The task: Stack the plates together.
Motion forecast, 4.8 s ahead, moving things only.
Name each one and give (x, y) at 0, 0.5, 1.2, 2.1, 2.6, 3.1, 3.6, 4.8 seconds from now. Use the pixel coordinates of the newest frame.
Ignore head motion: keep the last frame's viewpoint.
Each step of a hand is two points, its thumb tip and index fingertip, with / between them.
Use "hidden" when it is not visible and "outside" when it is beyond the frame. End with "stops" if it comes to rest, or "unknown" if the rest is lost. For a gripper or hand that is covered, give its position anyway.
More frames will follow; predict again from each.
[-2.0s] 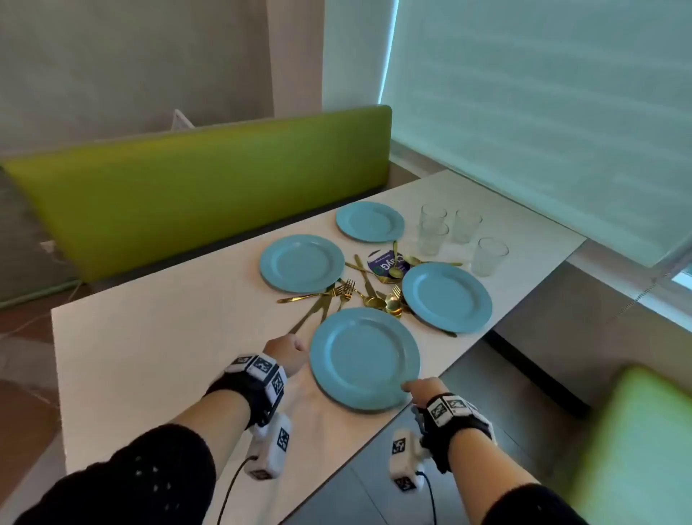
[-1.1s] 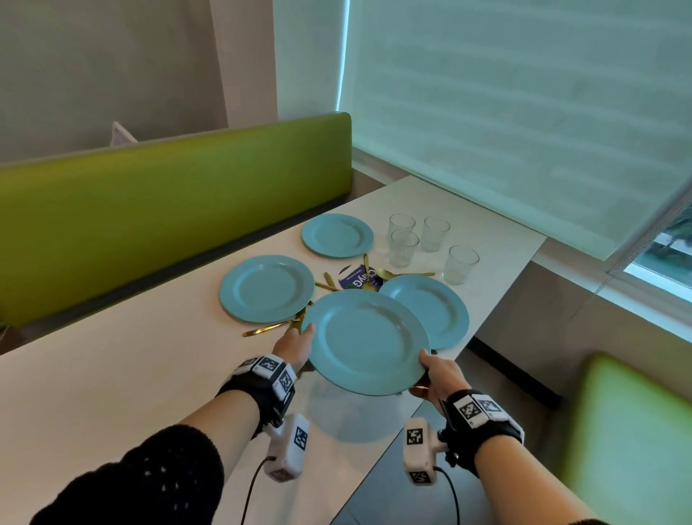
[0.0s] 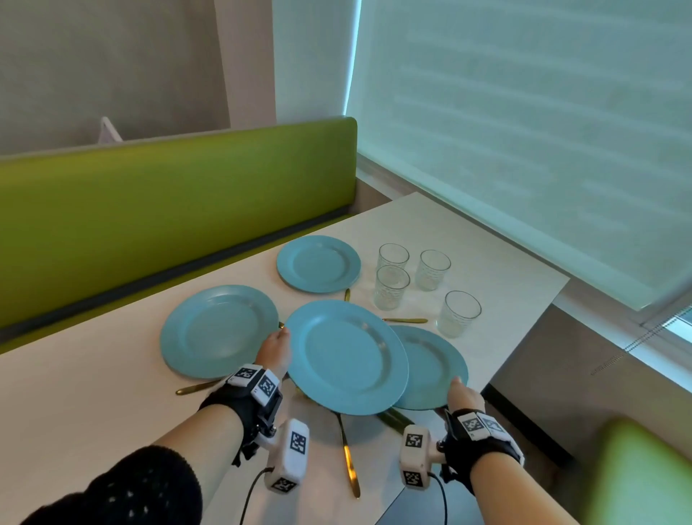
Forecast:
blue plate: (346, 356) (355, 361) (325, 366) (318, 324) (287, 304) (252, 293) (229, 294) (249, 310)
blue plate: (318, 263) (318, 263) (318, 263) (318, 263) (318, 263) (318, 263) (318, 263) (313, 287)
left hand: (286, 326)/(293, 333) (278, 327)/(283, 334) (241, 336)/(251, 333) (167, 317)/(175, 328) (181, 301)/(197, 306) (184, 279)/(197, 287) (161, 292)/(175, 300) (171, 299)/(193, 305)
right hand: (456, 379)/(446, 399) (446, 365)/(435, 377) (387, 354)/(373, 361) (368, 295)/(361, 305) (336, 278)/(326, 291) (316, 277)/(304, 288) (326, 279)/(334, 285) (321, 300)/(306, 301)

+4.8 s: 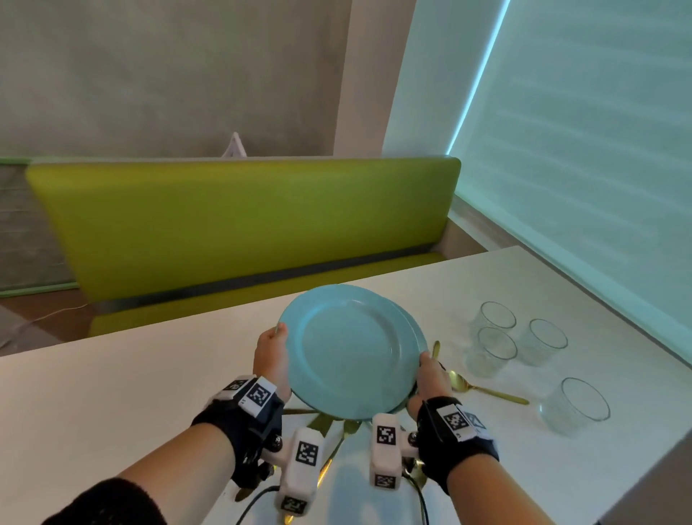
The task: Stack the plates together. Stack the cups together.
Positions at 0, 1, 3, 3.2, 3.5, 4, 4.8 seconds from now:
blue plate: (349, 351) (211, 430) (116, 400) (108, 401) (102, 392) stops
left hand: (281, 323)/(297, 333) (105, 417)/(119, 404) outside outside/(4, 419) outside (180, 358)/(177, 349) (393, 346)/(388, 337)
right hand: (421, 356)/(404, 353) (240, 455)/(245, 458) unknown

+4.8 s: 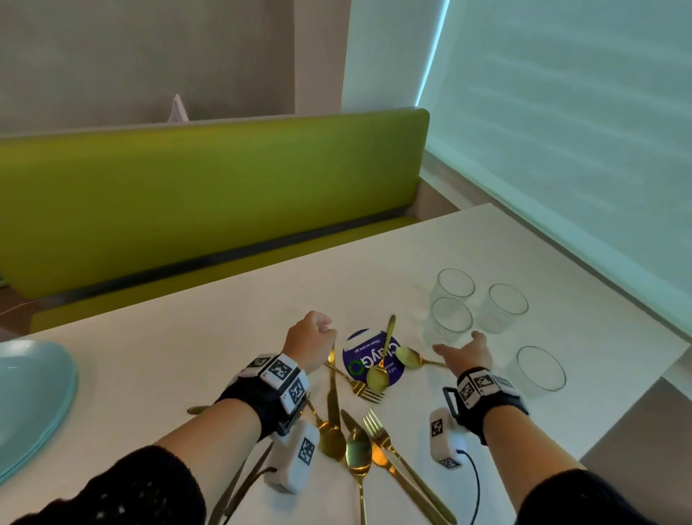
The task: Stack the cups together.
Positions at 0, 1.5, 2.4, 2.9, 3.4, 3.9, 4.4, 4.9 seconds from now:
clear drinking glass: (447, 324) (444, 349) (396, 325) (353, 338) (193, 405) outside outside outside
clear drinking glass: (533, 373) (533, 373) (534, 372) (525, 367) (292, 408) (23, 514) outside outside
left hand: (332, 328)/(330, 318) (451, 380)/(431, 345) (416, 345)/(381, 320) (373, 364)/(344, 337) (199, 452)/(169, 404) outside outside outside
right hand: (436, 347)/(474, 337) (438, 367)/(444, 358) (501, 381)/(546, 382) (496, 371)/(535, 371) (271, 429)/(318, 389) outside/(101, 465) outside/(2, 513) outside

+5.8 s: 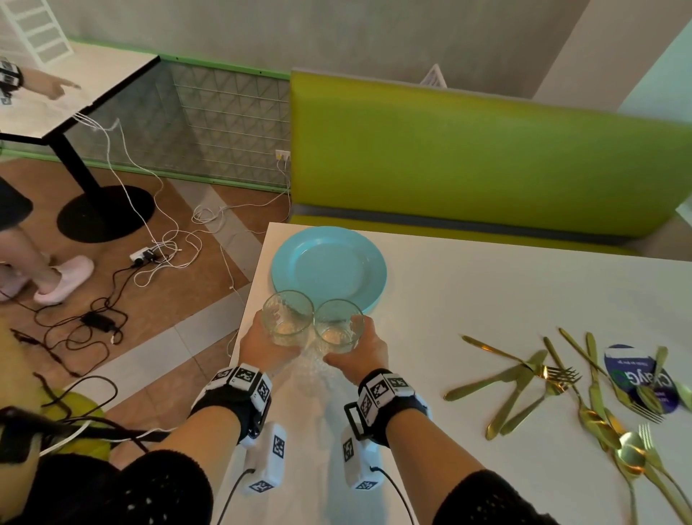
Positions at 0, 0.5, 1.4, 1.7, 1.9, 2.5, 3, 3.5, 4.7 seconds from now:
clear drinking glass: outside outside outside outside outside outside outside (689, 328) (304, 376)
clear drinking glass: outside outside outside outside outside outside outside outside (373, 384)
left hand: (303, 346)/(276, 314) (321, 356)/(265, 305) (624, 331)/(608, 307) outside/(676, 338) outside outside outside outside/(671, 307) (323, 408)/(293, 356)
right hand: (329, 355)/(352, 318) (334, 360)/(366, 316) (664, 411)/(671, 406) outside outside outside outside outside (353, 416)/(388, 375)

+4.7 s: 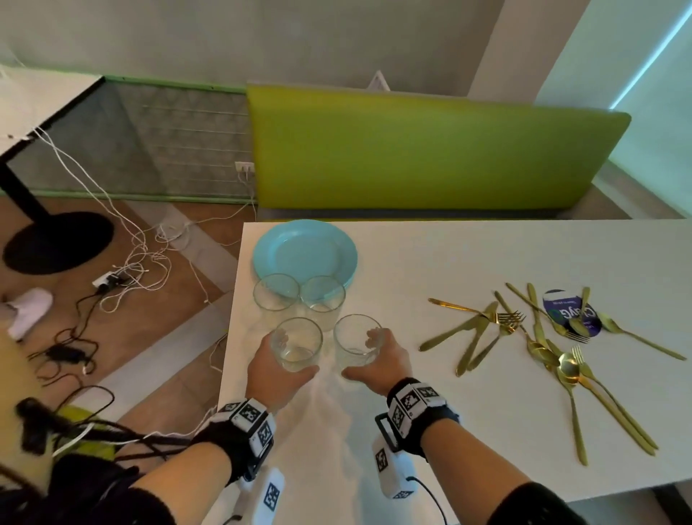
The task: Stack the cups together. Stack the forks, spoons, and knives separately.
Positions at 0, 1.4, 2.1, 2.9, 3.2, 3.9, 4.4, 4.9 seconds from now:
clear drinking glass: (296, 345) (274, 340) (277, 338) hidden hidden hidden hidden hidden
clear drinking glass: (357, 341) (326, 343) (315, 331) stops
gold fork: (476, 311) (476, 311) (476, 311) (472, 319) (476, 292) (486, 291) (520, 303) (515, 303)
gold fork: (493, 342) (493, 342) (493, 342) (493, 342) (495, 341) (513, 312) (521, 308) (516, 305)
gold fork: (610, 395) (610, 395) (610, 395) (610, 395) (610, 395) (610, 395) (610, 395) (591, 371)
left hand: (317, 369)/(284, 331) (304, 372)/(233, 315) (451, 295)/(444, 273) (466, 309)/(466, 312) (467, 291)/(466, 296) (480, 299)/(490, 305) (511, 310)/(526, 318) (509, 309)/(516, 321)
right hand: (343, 370)/(369, 335) (321, 381)/(346, 330) (493, 344)/(503, 328) (533, 331)/(533, 329) (499, 333)/(503, 338) (506, 312)/(505, 324) (517, 305)/(521, 317) (604, 370)/(610, 371)

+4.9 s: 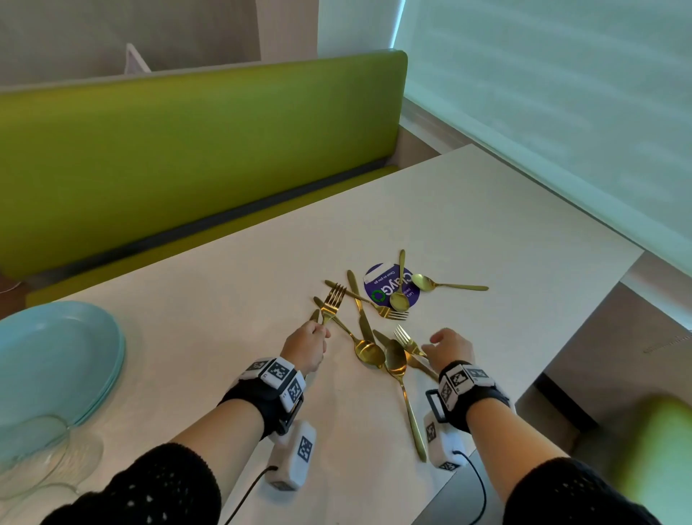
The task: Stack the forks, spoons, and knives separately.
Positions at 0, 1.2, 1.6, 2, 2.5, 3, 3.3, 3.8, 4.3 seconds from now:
gold fork: (325, 314) (312, 304) (290, 294) (287, 290) (293, 284) (310, 305) (320, 318) (322, 311) (304, 290)
gold fork: (415, 349) (318, 309) hidden hidden hidden hidden hidden hidden hidden
gold fork: (368, 301) (368, 301) (368, 301) (348, 295) (320, 306) (324, 323) (325, 310) hidden hidden
left hand: (319, 325)/(330, 336) (311, 315)/(325, 324) (284, 308)/(295, 313) (282, 302)/(292, 308) (285, 301)/(294, 305) (309, 340)/(321, 343) (325, 324)/(327, 337) (319, 318)/(329, 324) (308, 293)/(310, 304)
right hand: (425, 343)/(432, 339) (316, 319)/(320, 322) (371, 293)/(369, 292) (366, 295)/(366, 297) (304, 298)/(301, 297) (310, 327)/(306, 325) (333, 309)/(328, 309) (424, 287)/(420, 285) (399, 275)/(396, 271)

